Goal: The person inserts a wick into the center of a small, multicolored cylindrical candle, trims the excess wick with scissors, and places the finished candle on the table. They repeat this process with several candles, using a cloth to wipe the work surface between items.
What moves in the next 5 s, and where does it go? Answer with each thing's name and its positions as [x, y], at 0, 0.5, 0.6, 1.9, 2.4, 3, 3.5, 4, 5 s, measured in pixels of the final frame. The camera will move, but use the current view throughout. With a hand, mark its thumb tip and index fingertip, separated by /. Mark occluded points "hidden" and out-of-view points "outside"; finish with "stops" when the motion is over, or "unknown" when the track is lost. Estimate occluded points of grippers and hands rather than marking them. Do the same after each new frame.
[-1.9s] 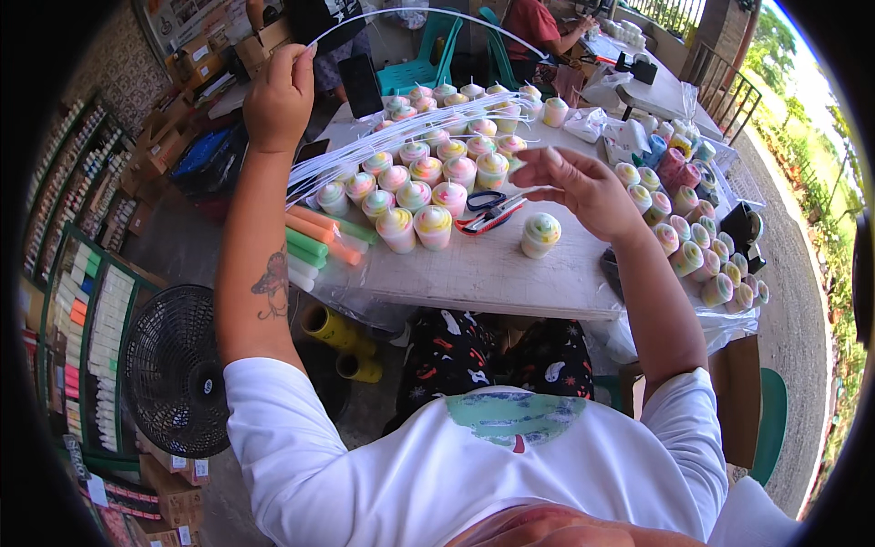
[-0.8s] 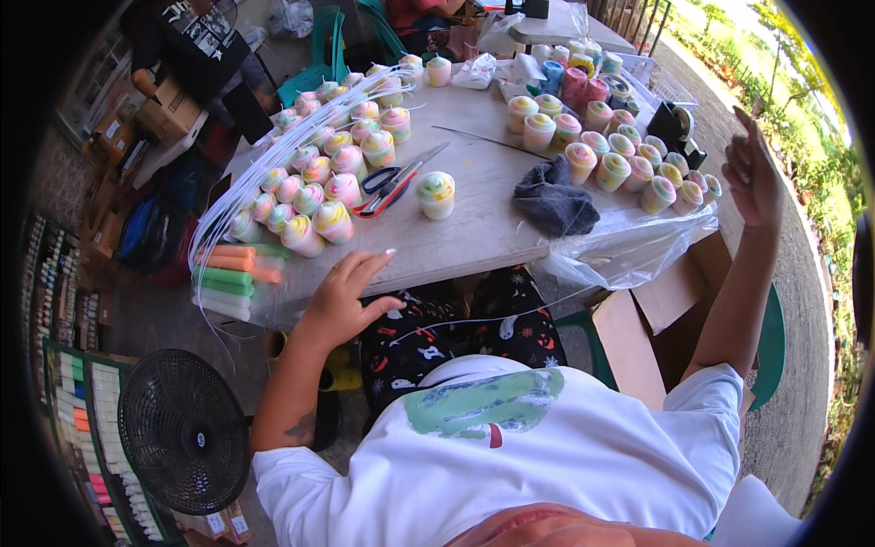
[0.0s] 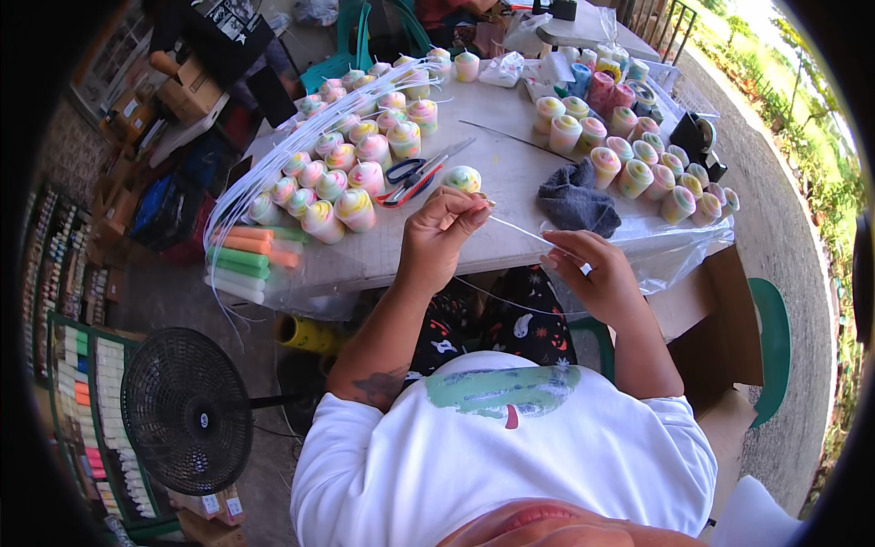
long white wick: [520, 230] [494, 232] [494, 231] [496, 221] [493, 213] [527, 217] [505, 246] [497, 255] [524, 224]
pastel swirl candle: [462, 185] [462, 185] [462, 185] [438, 197] [435, 200] [438, 201] [438, 201] [438, 201] [436, 186]
left hand: [480, 215]/[478, 212] [453, 214]/[444, 216] [456, 216]/[446, 218] [397, 184]/[438, 176] [426, 195]/[425, 178] [457, 226]/[439, 185] [477, 245]/[476, 241] [458, 241]/[464, 241] [419, 176]/[446, 178]
right hand: [555, 256]/[547, 240] [536, 258]/[531, 245] [532, 257]/[527, 243] [535, 248]/[530, 232] [526, 246]/[522, 228] [554, 235]/[554, 226] [537, 264]/[532, 250] [531, 269]/[527, 263] [549, 256]/[552, 248]

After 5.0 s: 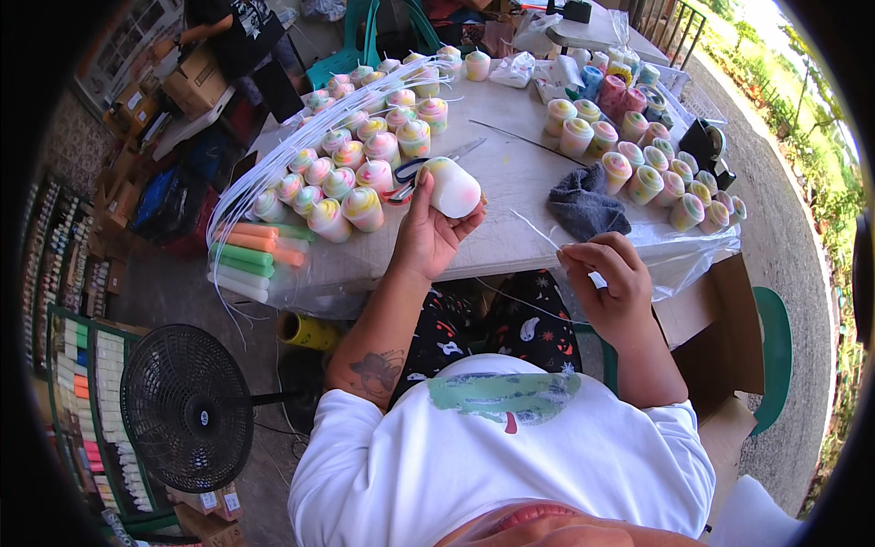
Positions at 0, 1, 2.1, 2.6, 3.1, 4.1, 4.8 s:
long white wick: [539, 230] [505, 238] [514, 233] [516, 234] [524, 240] [532, 240] [532, 235]
pastel swirl candle: [448, 187] [457, 202] [470, 202] [476, 203] [489, 211] stops
left hand: [431, 177]/[459, 179] [423, 187]/[467, 186] [457, 198]/[477, 176] [465, 203]/[478, 174] [486, 216]/[490, 189] [502, 222]/[486, 190] [503, 219]/[485, 190]
right hand: [563, 264]/[567, 256] [541, 267]/[535, 257] [532, 257]/[533, 244] [532, 255]/[530, 241] [533, 253]/[530, 235] [539, 254]/[540, 245] [540, 249]/[542, 238]

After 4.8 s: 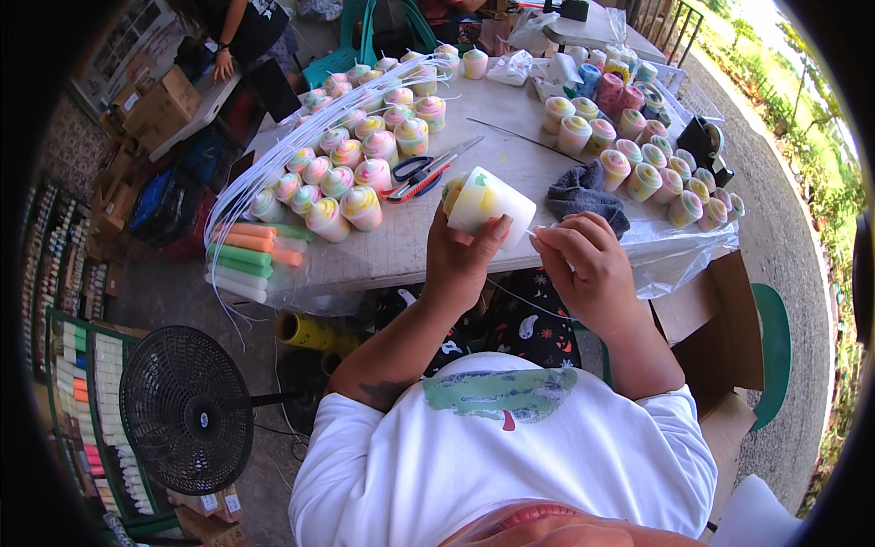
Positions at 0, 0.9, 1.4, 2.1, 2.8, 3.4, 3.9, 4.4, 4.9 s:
long white wick: [530, 232] [377, 184] [384, 278] [424, 295] [429, 303] [417, 314] [521, 184] [568, 185] [568, 199]
pastel swirl candle: [488, 208] [524, 204] [510, 249] [514, 261] [551, 264] [514, 276] [477, 247] [520, 236] [550, 225]
left hand: [501, 217]/[483, 188] [198, 204]/[231, 169] [257, 350]/[232, 343] [419, 288]/[415, 272] [336, 334]/[337, 330] [362, 363]/[349, 328] [500, 278]/[470, 228] [519, 303]/[474, 238] [525, 321]/[501, 260]
right hand: [539, 246]/[541, 236] [527, 240]/[517, 163] [527, 274]/[506, 217] [528, 286]/[504, 229] [569, 287]/[541, 238] [539, 298]/[509, 259] [549, 258]/[580, 197] [512, 231]/[512, 211] [537, 224]/[539, 194]

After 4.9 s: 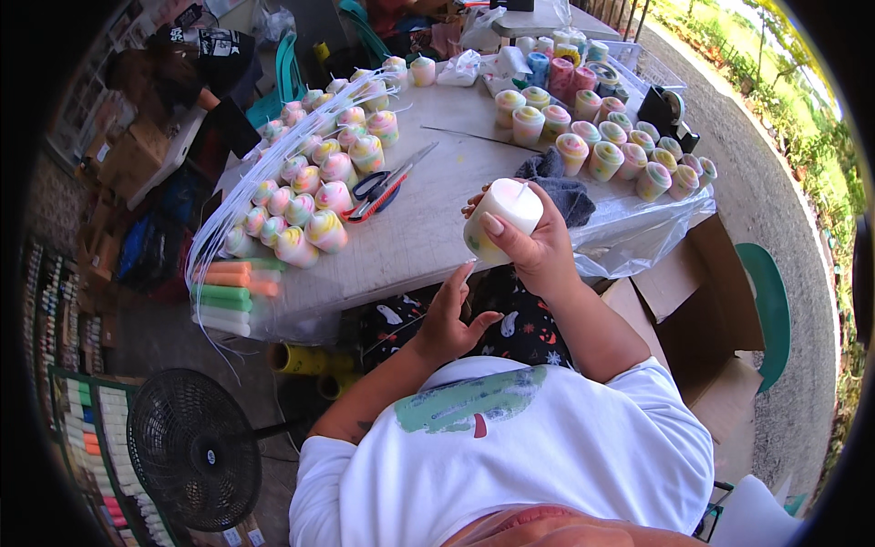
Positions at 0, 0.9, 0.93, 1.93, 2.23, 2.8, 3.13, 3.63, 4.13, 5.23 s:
long white wick: [522, 191] [410, 266] [406, 262] [395, 249] hidden hidden hidden hidden hidden [354, 277]
pastel swirl candle: [502, 220] [411, 275] [408, 274] [394, 257] [408, 255] [426, 254] [433, 254] [430, 254] [419, 244] [421, 212]
dark-handled scissors: [387, 176] [387, 176] [387, 176] [394, 179] [436, 190] [488, 211] [507, 213] [564, 211] [558, 167] [438, 241]
left hand: [501, 320]/[467, 263] [441, 298]/[416, 254] [434, 297]/[413, 261] [420, 275]/[393, 242] [433, 271]/[403, 236] [444, 266]/[419, 228] [447, 266]/[427, 228] [449, 271]/[425, 230] [440, 268]/[393, 221] [392, 197]/[386, 200]
right hand: [486, 222]/[488, 192] [444, 215]/[436, 194] [443, 189]/[438, 182] [384, 203]/[383, 195] [461, 200]/[466, 189] [481, 250]/[474, 187] [489, 252]/[488, 195] [488, 252]/[489, 192] [535, 202]/[546, 139] [464, 228]/[419, 260]

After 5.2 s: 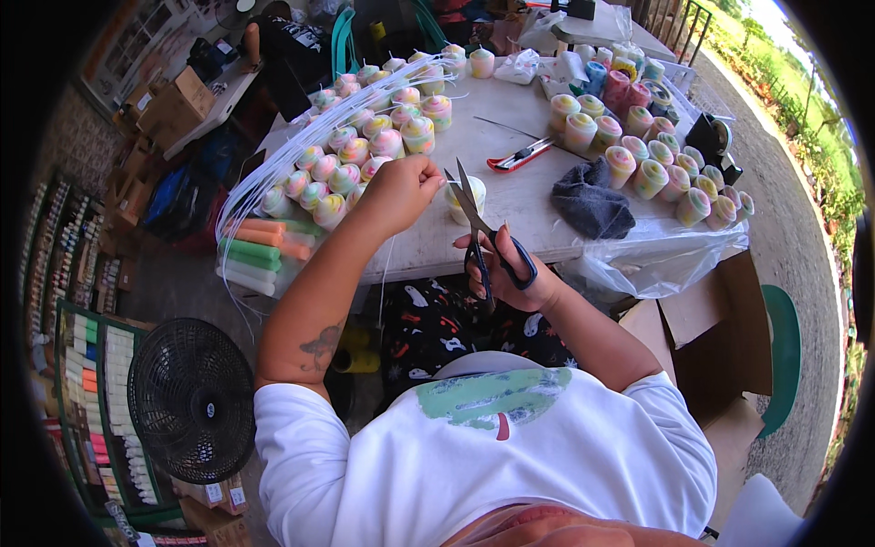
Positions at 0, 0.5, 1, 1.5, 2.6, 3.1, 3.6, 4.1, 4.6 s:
long white wick: [390, 253] [427, 229] [445, 286] [484, 229] [655, 273] [697, 313] [681, 279] [653, 231] [575, 232]
pastel swirl candle: [466, 200] [466, 200] [454, 190] [431, 148] stops
pastel swirl candle: [649, 179] [649, 179] [649, 179] [649, 179] [649, 179] [649, 179] [649, 179] [624, 178] [539, 213]
dark-handled scissors: [481, 230] [537, 206] stops
left hand: [440, 180]/[434, 182] [422, 221]/[421, 231] [440, 273]/[438, 267] [470, 239]/[477, 246] [494, 192]/[492, 190] [576, 188]/[570, 183] [647, 197]/[644, 159] [620, 172]/[616, 159] [502, 184]/[536, 196]
right hand: [508, 221]/[457, 246] [537, 239]/[550, 202] [439, 216]/[459, 152] [480, 237]/[471, 236] [810, 376]/[809, 369] unknown

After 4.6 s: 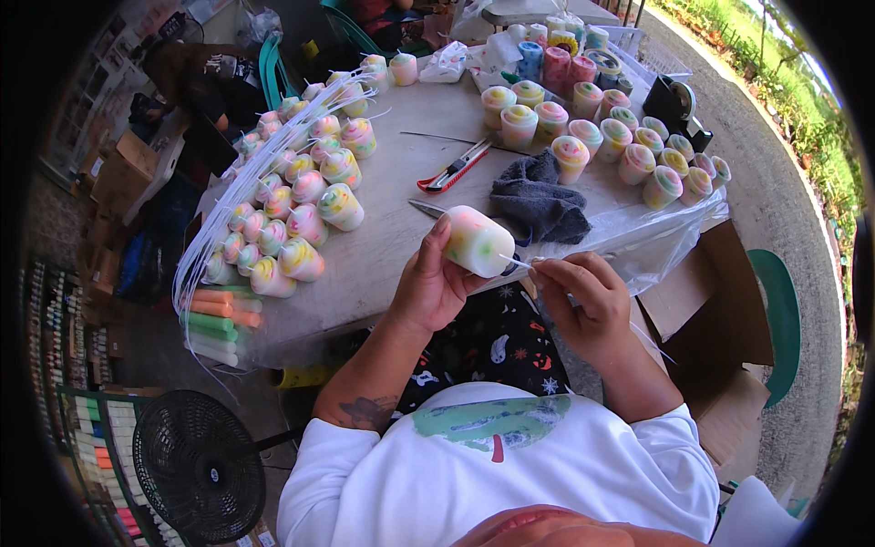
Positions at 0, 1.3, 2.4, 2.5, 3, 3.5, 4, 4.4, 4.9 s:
long white wick: [518, 263] [531, 267] [535, 269] [535, 265] [640, 334] [403, 299] [350, 359] [401, 332] [480, 276]
pastel swirl candle: [477, 241] [476, 239] [496, 243] [495, 240] [507, 244] [592, 266] [470, 293] [492, 288] [460, 292]
left hand: [429, 217]/[474, 217] [451, 231]/[469, 218] [487, 242]/[479, 208] [490, 244]/[479, 208] [487, 236]/[489, 202] [202, 345]/[215, 316] [259, 427]/[267, 420] [305, 438]/[299, 450] [476, 329]/[456, 258]
right hand: [539, 280]/[540, 266] [535, 277]/[535, 263] [539, 272]/[536, 259] [541, 271]/[539, 258] [516, 284]/[541, 216] [604, 284]/[596, 241] [498, 288]/[466, 265] [520, 286]/[488, 264] [503, 291]/[483, 263]

